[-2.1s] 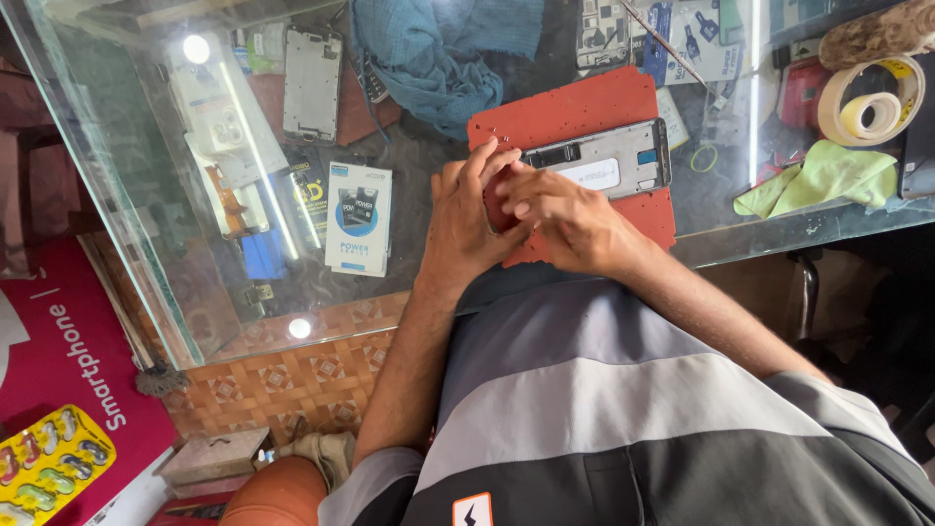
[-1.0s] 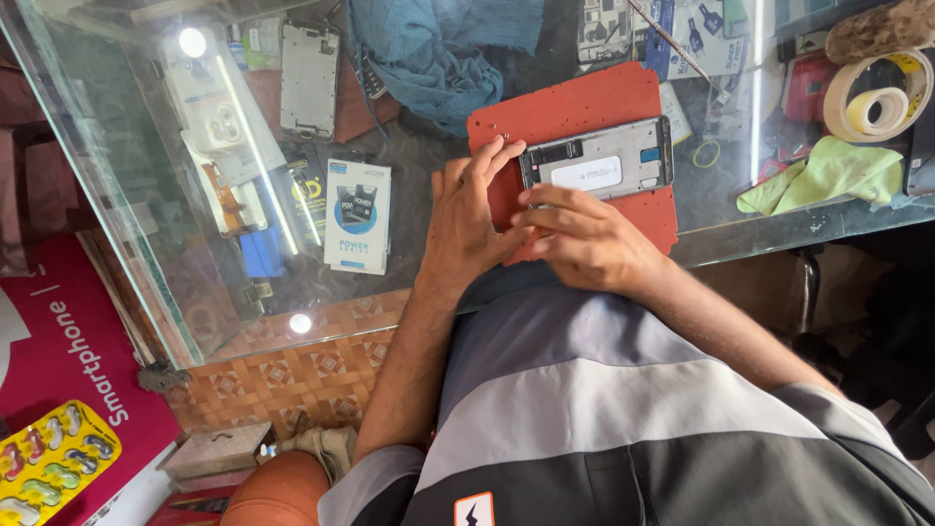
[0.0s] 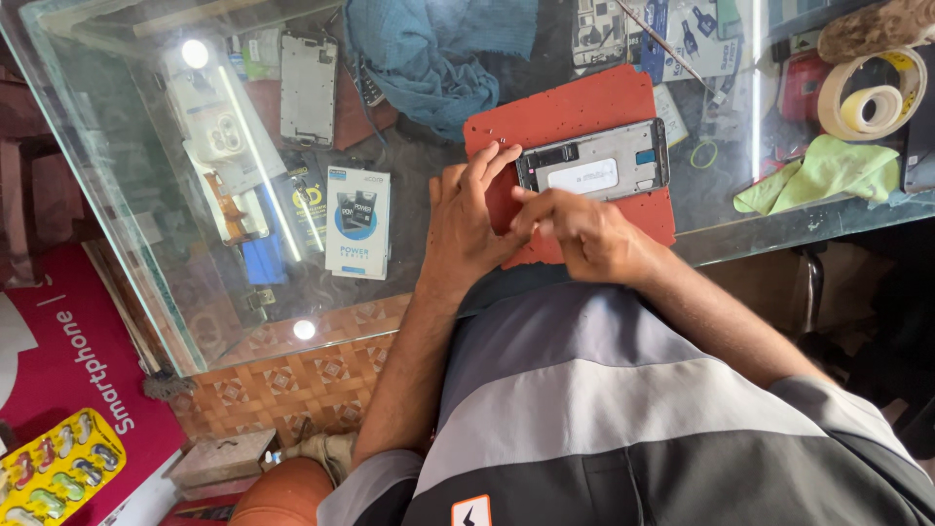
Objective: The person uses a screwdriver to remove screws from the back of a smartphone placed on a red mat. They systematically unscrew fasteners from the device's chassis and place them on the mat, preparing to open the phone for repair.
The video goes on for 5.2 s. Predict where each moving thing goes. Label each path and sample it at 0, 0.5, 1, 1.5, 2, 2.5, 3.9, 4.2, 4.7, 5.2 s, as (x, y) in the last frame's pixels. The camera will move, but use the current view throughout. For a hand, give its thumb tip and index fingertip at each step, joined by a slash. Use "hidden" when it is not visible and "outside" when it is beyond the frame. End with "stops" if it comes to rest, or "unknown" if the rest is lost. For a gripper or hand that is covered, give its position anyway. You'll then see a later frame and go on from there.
orange precision screwdriver: (545, 224) (547, 199) (554, 189) (634, 148) (643, 145) (602, 183) (590, 214) (586, 210) (594, 203) (591, 196)
left hand: (540, 222)/(502, 145) (539, 226)/(498, 148) (539, 223)/(507, 162) (521, 217)/(518, 212) (503, 216)/(506, 209) (514, 213)/(510, 204) (501, 174)/(495, 140) (566, 210)/(543, 161) (561, 209)/(541, 171) (559, 208)/(539, 173)
right hand: (544, 221)/(547, 221) (533, 214)/(545, 189) (554, 202)/(574, 169) (620, 159)/(682, 119) (627, 156)/(690, 120) (590, 198)/(637, 163) (575, 211)/(591, 201) (582, 208)/(599, 207) (578, 206)/(611, 191) (582, 201)/(602, 189)

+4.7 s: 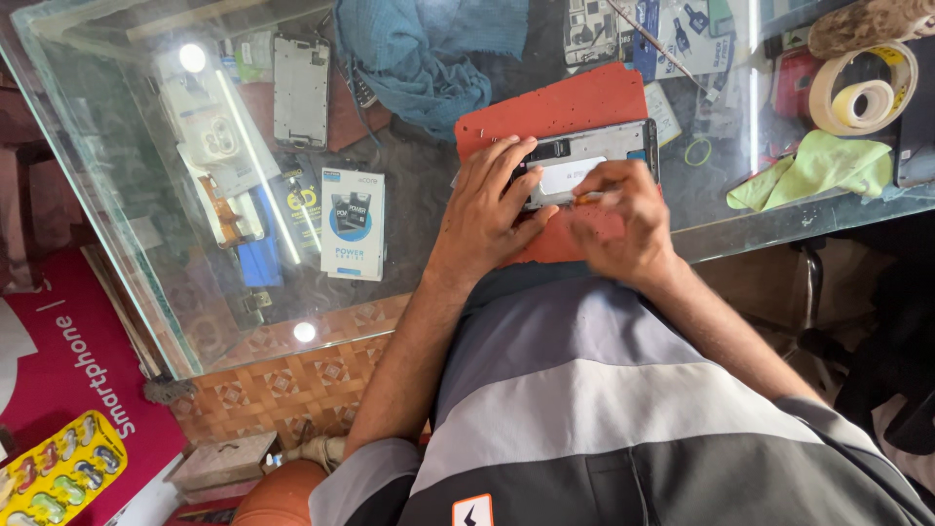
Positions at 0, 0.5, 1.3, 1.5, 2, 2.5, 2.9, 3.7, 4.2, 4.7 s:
orange precision screwdriver: (589, 200) (586, 193) (643, 156) (646, 145) (643, 126) (657, 121) (656, 120) (605, 122) (598, 128) (585, 129)
left hand: (557, 207)/(535, 169) (555, 206)/(534, 171) (563, 210)/(565, 199) (560, 210)/(556, 208) (557, 194)/(554, 193) (565, 196)/(560, 201) (567, 194)/(564, 192) (482, 159)/(474, 157) (475, 147)/(478, 135) (557, 224)/(526, 142)
right hand: (573, 204)/(606, 188) (577, 199)/(596, 186) (624, 165)/(676, 133) (628, 155)/(682, 118) (630, 136)/(689, 101) (644, 131)/(707, 92) (641, 130)/(703, 93) (588, 134)/(636, 106) (584, 135)/(623, 110) (567, 134)/(600, 115)

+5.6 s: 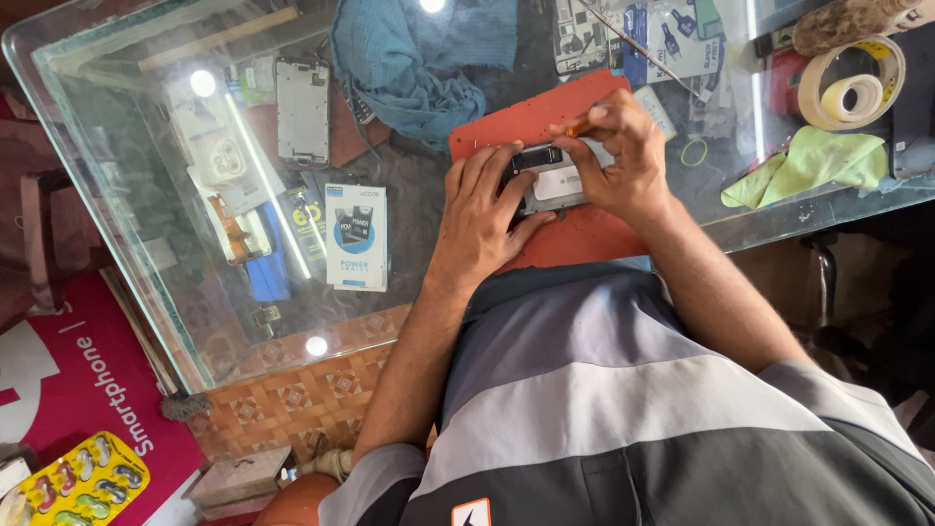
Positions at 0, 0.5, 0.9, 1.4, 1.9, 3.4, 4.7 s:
orange precision screwdriver: (577, 127) (565, 143) (568, 140) (591, 134) (643, 138) (620, 149) hidden
left hand: (555, 220)/(533, 172) (554, 223)/(534, 178) (554, 224)/(532, 178) (553, 172)/(542, 149) (549, 157)/(552, 151) (562, 220)/(546, 170) (562, 213)/(548, 169)
right hand: (566, 138)/(590, 115) (564, 153)/(585, 129) (567, 150)/(591, 119) (583, 142)/(626, 104) (628, 149)/(690, 108) (600, 160)/(657, 139) (571, 157)/(582, 139)

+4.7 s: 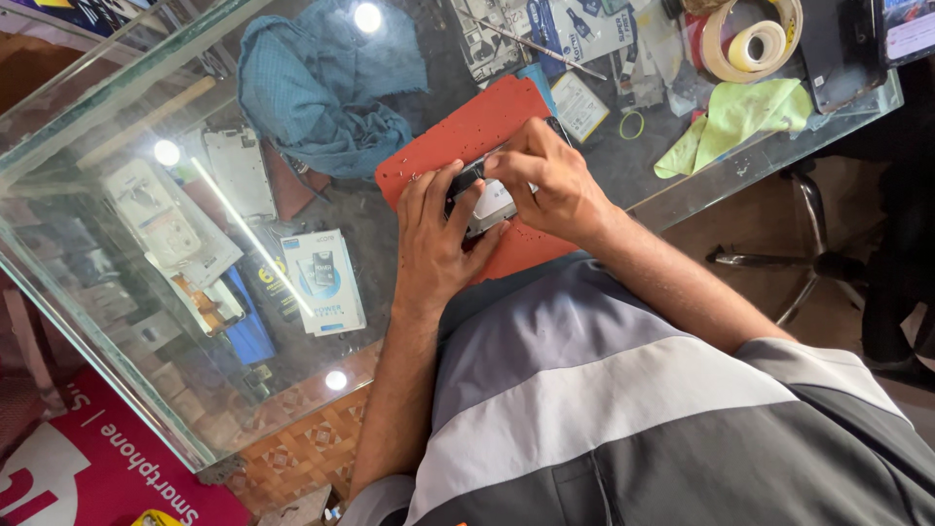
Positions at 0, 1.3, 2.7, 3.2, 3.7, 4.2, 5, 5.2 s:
orange precision screwdriver: hidden (512, 160) (532, 124) (514, 141) (501, 147) (514, 137) (540, 133) (530, 133)
left hand: (506, 222)/(479, 184) (508, 227)/(483, 187) (418, 172)/(404, 166) (423, 172)/(412, 164) (429, 175)/(414, 161) (509, 236)/(472, 183) (504, 226)/(486, 180) (505, 227)/(487, 181)
right hand: (496, 169)/(493, 154) (507, 174)/(523, 142) (520, 145)/(556, 104) (514, 153)/(531, 122) (502, 159)/(507, 139) (521, 144)/(539, 114) (528, 151)/(567, 118) (523, 149)/(557, 120)

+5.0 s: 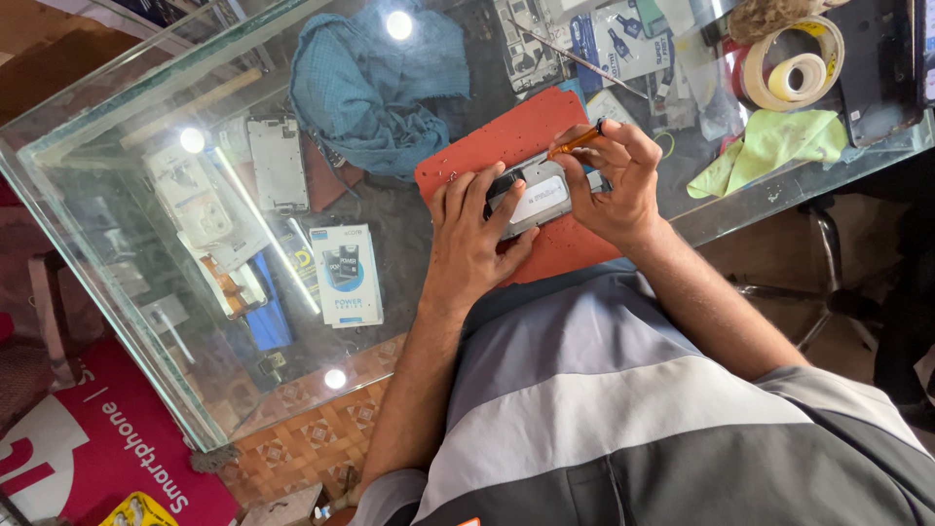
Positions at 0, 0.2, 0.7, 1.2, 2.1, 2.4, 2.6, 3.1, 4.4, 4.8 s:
orange precision screwdriver: (577, 140) (567, 139) (559, 150) (545, 148) (535, 145) (580, 128) (575, 133) (573, 136) (545, 152) (547, 152)
right hand: (563, 157)/(607, 127) (558, 155)/(597, 128) (556, 158)/(581, 140) (530, 158)/(551, 135) (533, 157)/(541, 130) (561, 143)/(608, 101) (560, 147)/(608, 113) (558, 149)/(602, 121) (525, 166)/(561, 148) (533, 155)/(560, 145)

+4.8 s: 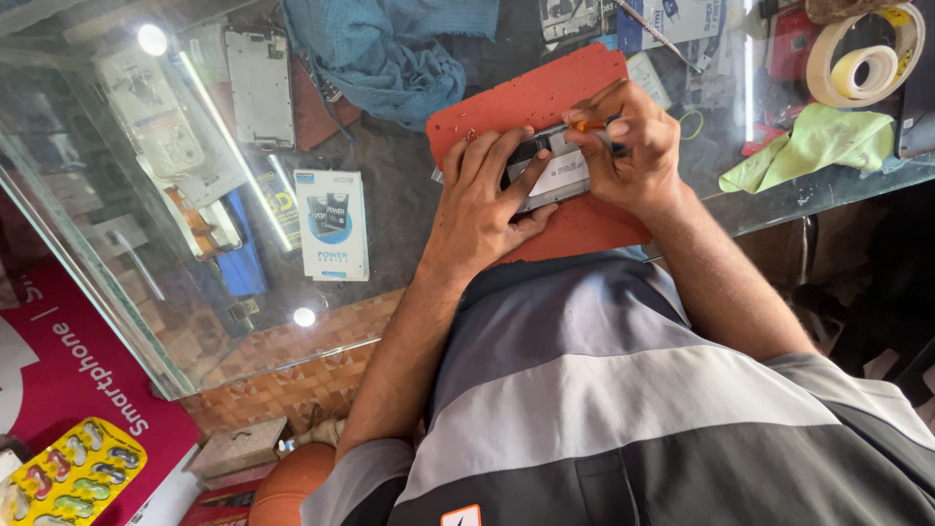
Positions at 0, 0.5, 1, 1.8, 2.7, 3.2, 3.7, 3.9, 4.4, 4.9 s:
orange precision screwdriver: (589, 126) (596, 122) (587, 124) (592, 119) (578, 116) (568, 132) (602, 126) (641, 109) (642, 118) (700, 124)
opened smartphone with white label: (565, 162) (567, 163) (565, 162) (568, 160) (567, 161) (567, 164) (569, 161) (575, 156) (590, 155) (570, 162)
left hand: (550, 209)/(548, 154) (551, 210)/(548, 154) (550, 211)/(547, 154) (547, 211)/(546, 154) (548, 212)/(541, 155) (544, 210)/(539, 156) (538, 182)/(535, 150) (540, 143)/(545, 131) (551, 123)/(551, 128) (521, 110)/(506, 114)
right hand: (568, 127)/(611, 121) (565, 128)/(618, 117) (569, 129)/(609, 121) (577, 121)/(614, 108) (571, 125)/(603, 99) (579, 130)/(586, 98) (594, 136)/(641, 76) (627, 117)/(690, 65) (627, 127)/(692, 68) (670, 134)/(756, 97)

